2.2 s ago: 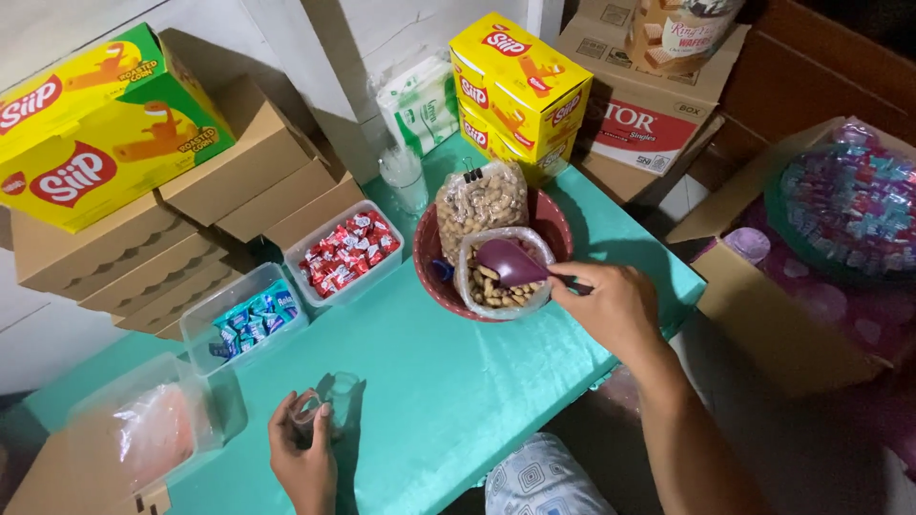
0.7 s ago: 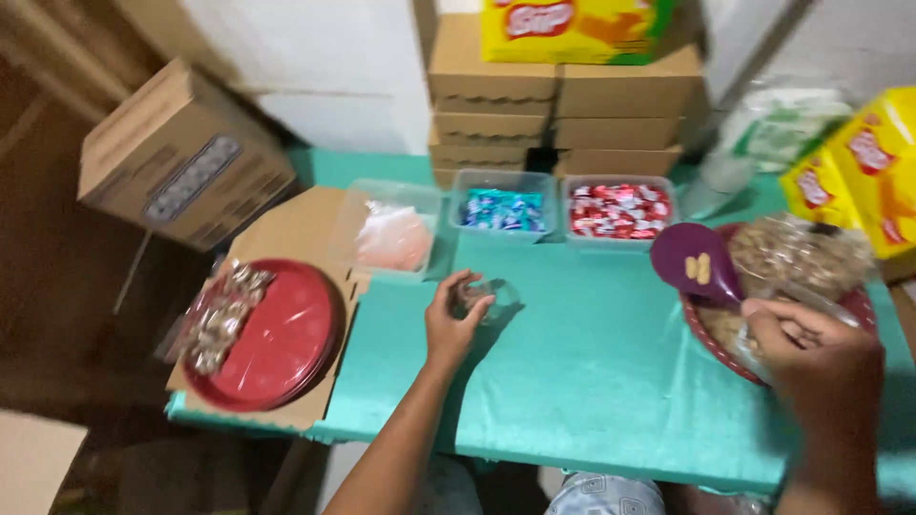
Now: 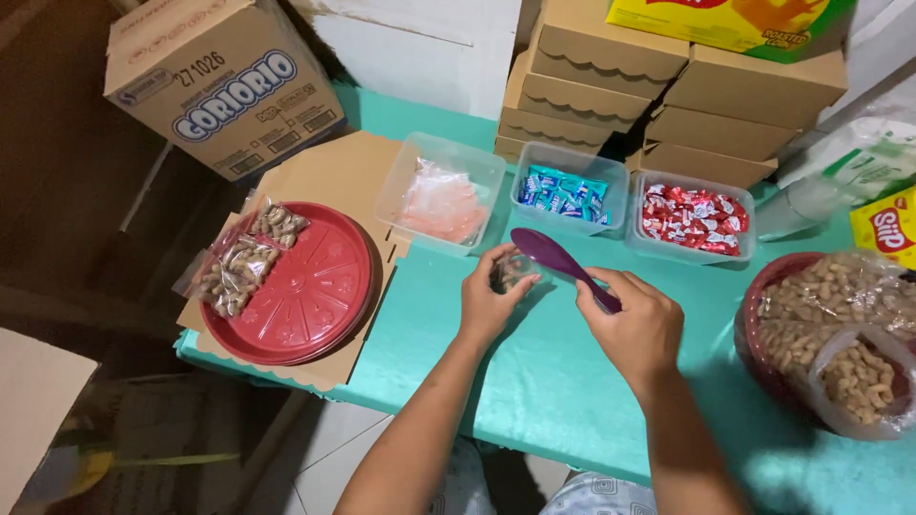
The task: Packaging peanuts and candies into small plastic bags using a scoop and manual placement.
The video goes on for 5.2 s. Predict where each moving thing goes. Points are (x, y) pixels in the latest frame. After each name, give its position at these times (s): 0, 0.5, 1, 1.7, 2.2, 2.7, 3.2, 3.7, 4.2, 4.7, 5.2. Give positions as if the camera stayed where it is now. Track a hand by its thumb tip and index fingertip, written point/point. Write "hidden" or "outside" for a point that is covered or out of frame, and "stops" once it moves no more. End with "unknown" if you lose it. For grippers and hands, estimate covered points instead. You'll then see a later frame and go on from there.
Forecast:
purple plastic scoop: (560, 262) (582, 254) (890, 311) outside outside outside (905, 392) (901, 391) outside (742, 288) (578, 280)
small clear plastic bag: (515, 272) (523, 275) (513, 275) (525, 281) (527, 282) (532, 283) (532, 283) (531, 283) (515, 276) (527, 284) (522, 285)
left hand: (540, 280)/(515, 247) (547, 283)/(521, 254) (525, 275)/(507, 249) (527, 274)/(515, 252) (531, 275)/(517, 254) (535, 279)/(520, 254) (537, 278)/(521, 254) (535, 278)/(520, 254) (523, 278)/(509, 252) (546, 296)/(524, 260) (549, 299)/(525, 258)
right hand: (582, 281)/(586, 273) (615, 291)/(612, 273) (912, 365)/outside outside outside outside outside outside/(911, 413) outside (772, 330)/(768, 321) (604, 308)/(599, 288)

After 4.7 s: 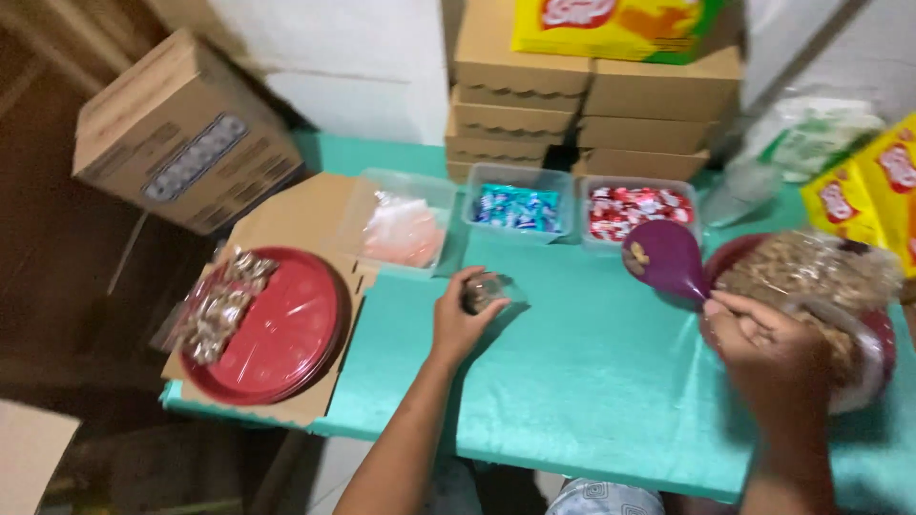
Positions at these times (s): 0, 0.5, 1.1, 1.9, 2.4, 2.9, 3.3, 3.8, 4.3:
purple plastic scoop: (681, 272) (527, 283) (544, 268) (859, 373) (848, 356) (826, 359) (838, 354) (839, 353) (825, 366)
right hand: (713, 308)/(710, 301) (553, 307)/(545, 289) (579, 301)/(572, 288) (885, 408)/(873, 389) (876, 393)/(868, 374) (851, 396)/(849, 382) (856, 389)/(860, 372) (856, 391)/(867, 374) (850, 401)/(848, 392)

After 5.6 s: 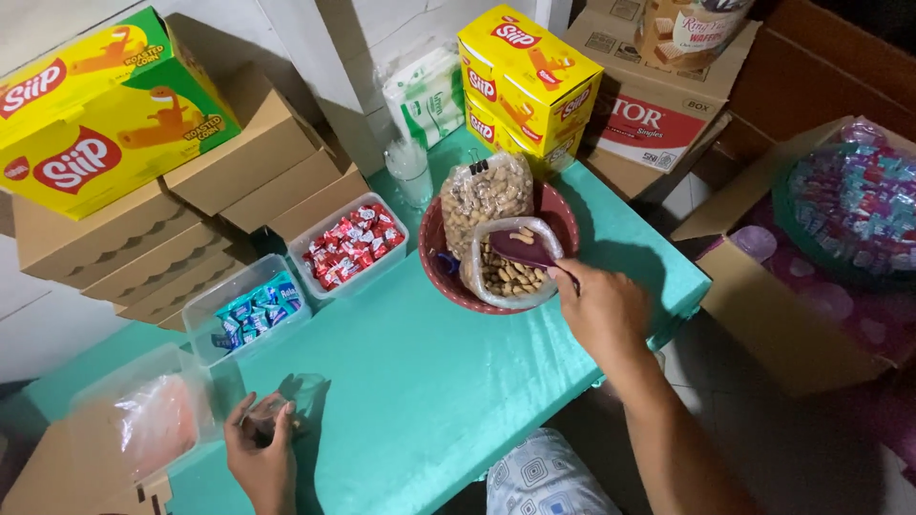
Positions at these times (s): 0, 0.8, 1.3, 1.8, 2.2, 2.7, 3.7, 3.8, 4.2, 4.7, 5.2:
purple plastic scoop: (532, 252) (523, 249) (304, 337) (264, 417) (280, 366) (532, 236) (539, 256) (540, 255) (540, 258) (539, 255) (369, 291)
left hand: (286, 405)/(254, 397) (293, 408)/(256, 399) (304, 414)/(261, 397) (305, 410)/(262, 397) (305, 410)/(264, 399) (290, 412)/(256, 401) (297, 407)/(264, 397) (296, 407)/(263, 398) (296, 408)/(261, 399) (291, 410)/(257, 400) (305, 413)/(265, 404)
right hand: (557, 274)/(557, 266) (560, 273)/(561, 268) (347, 346)/(337, 336) (296, 414)/(289, 413) (320, 379)/(310, 365) (575, 256)/(571, 236) (569, 273)/(567, 258) (569, 275)/(567, 261) (571, 277)/(568, 262) (572, 273)/(571, 260) (408, 298)/(407, 284)

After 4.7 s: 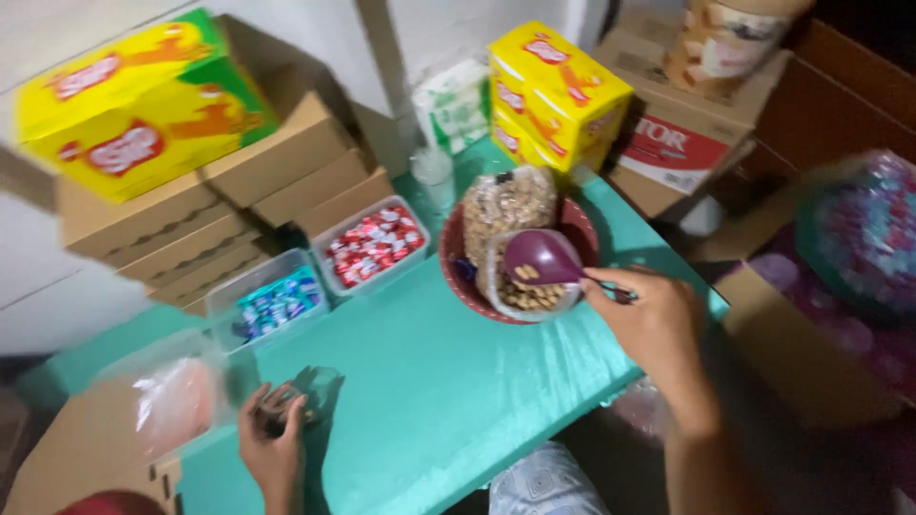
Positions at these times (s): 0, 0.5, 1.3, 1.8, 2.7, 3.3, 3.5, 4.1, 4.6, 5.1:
purple plastic scoop: (555, 263) (386, 286) (266, 408) (390, 312) (563, 260) (546, 258) (542, 255) (545, 259) stops
left hand: (299, 399)/(268, 387) (314, 403)/(276, 390) (308, 407)/(268, 392) (278, 405)/(258, 386) (288, 396)/(264, 386) (294, 393)/(269, 385) stops
right hand: (587, 283)/(586, 270) (424, 296)/(424, 282) (303, 406)/(289, 407) (424, 325)/(419, 308) (588, 274)/(590, 259) (577, 270)/(568, 252) (570, 269)/(565, 251) (571, 267)/(571, 256) (569, 272)/(580, 276) (576, 274)/(581, 274)

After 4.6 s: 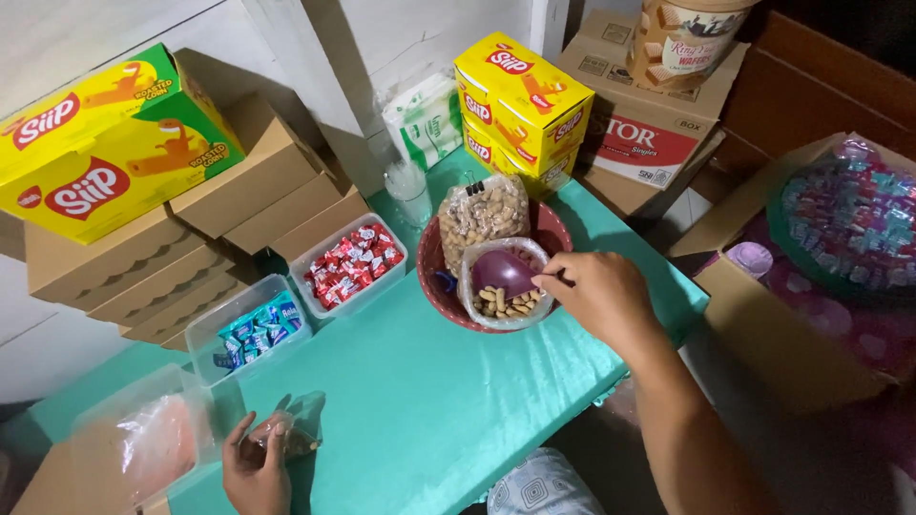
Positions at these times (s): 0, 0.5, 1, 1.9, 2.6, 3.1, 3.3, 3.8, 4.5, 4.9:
purple plastic scoop: (512, 275) (516, 272) (516, 269) (487, 253) (314, 359) (294, 405) (307, 385) (523, 260) (533, 283) (536, 286)
left hand: (281, 422)/(255, 414) (280, 424)/(254, 415) (280, 425)/(253, 415) (286, 430)/(259, 416) (309, 431)/(267, 414) (306, 429)/(271, 417) (306, 430)/(273, 417) (296, 432)/(271, 417) (277, 435)/(256, 425) (263, 437)/(241, 429)
right hand: (537, 280)/(550, 282) (544, 280)/(550, 281) (543, 280)/(546, 279) (514, 277)/(513, 263) (332, 374)/(320, 373) (299, 416)/(294, 426) (314, 401)/(308, 406) (544, 287)/(541, 270) (527, 297)/(523, 290) (319, 475)/(302, 472)

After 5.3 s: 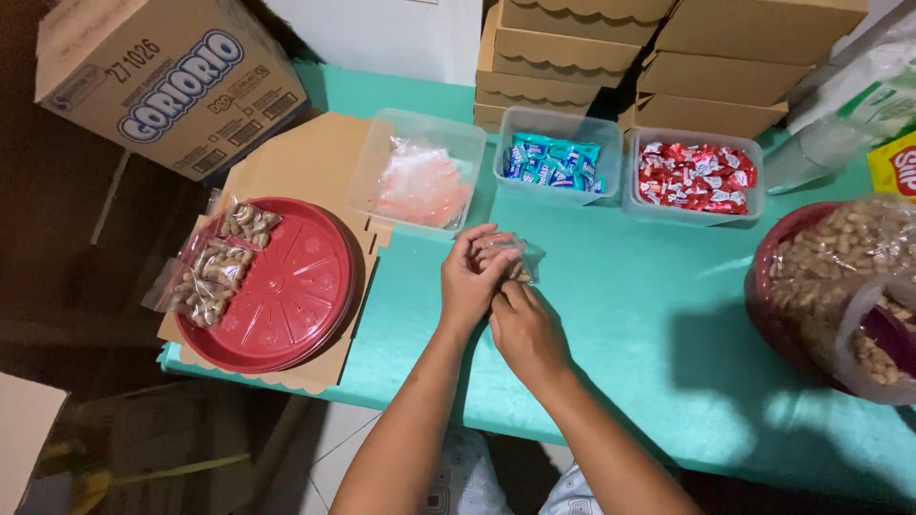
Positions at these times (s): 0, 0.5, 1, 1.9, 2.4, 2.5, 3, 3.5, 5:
small clear plastic bag: (508, 259) (520, 261) (522, 263) (526, 264) (521, 264) (522, 262) (569, 255) (570, 256) (571, 264)
single peanut: (526, 305) (544, 304) (549, 308) hidden hidden hidden hidden hidden hidden
left hand: (517, 253)/(495, 224) (537, 267)/(517, 237) (535, 275)/(520, 243) (541, 272)/(523, 240) (535, 267)/(519, 240) (536, 261)/(520, 237) (562, 242)/(560, 219) (560, 239)/(564, 234) (556, 240)/(562, 242)
right hand: (494, 307)/(494, 302) (542, 308)/(539, 306) (541, 259)/(532, 252) (556, 269)/(551, 263) (547, 262)/(543, 243) (548, 265)/(546, 235) (577, 243)/(576, 233) (585, 243)/(580, 241) (586, 243)/(586, 241)

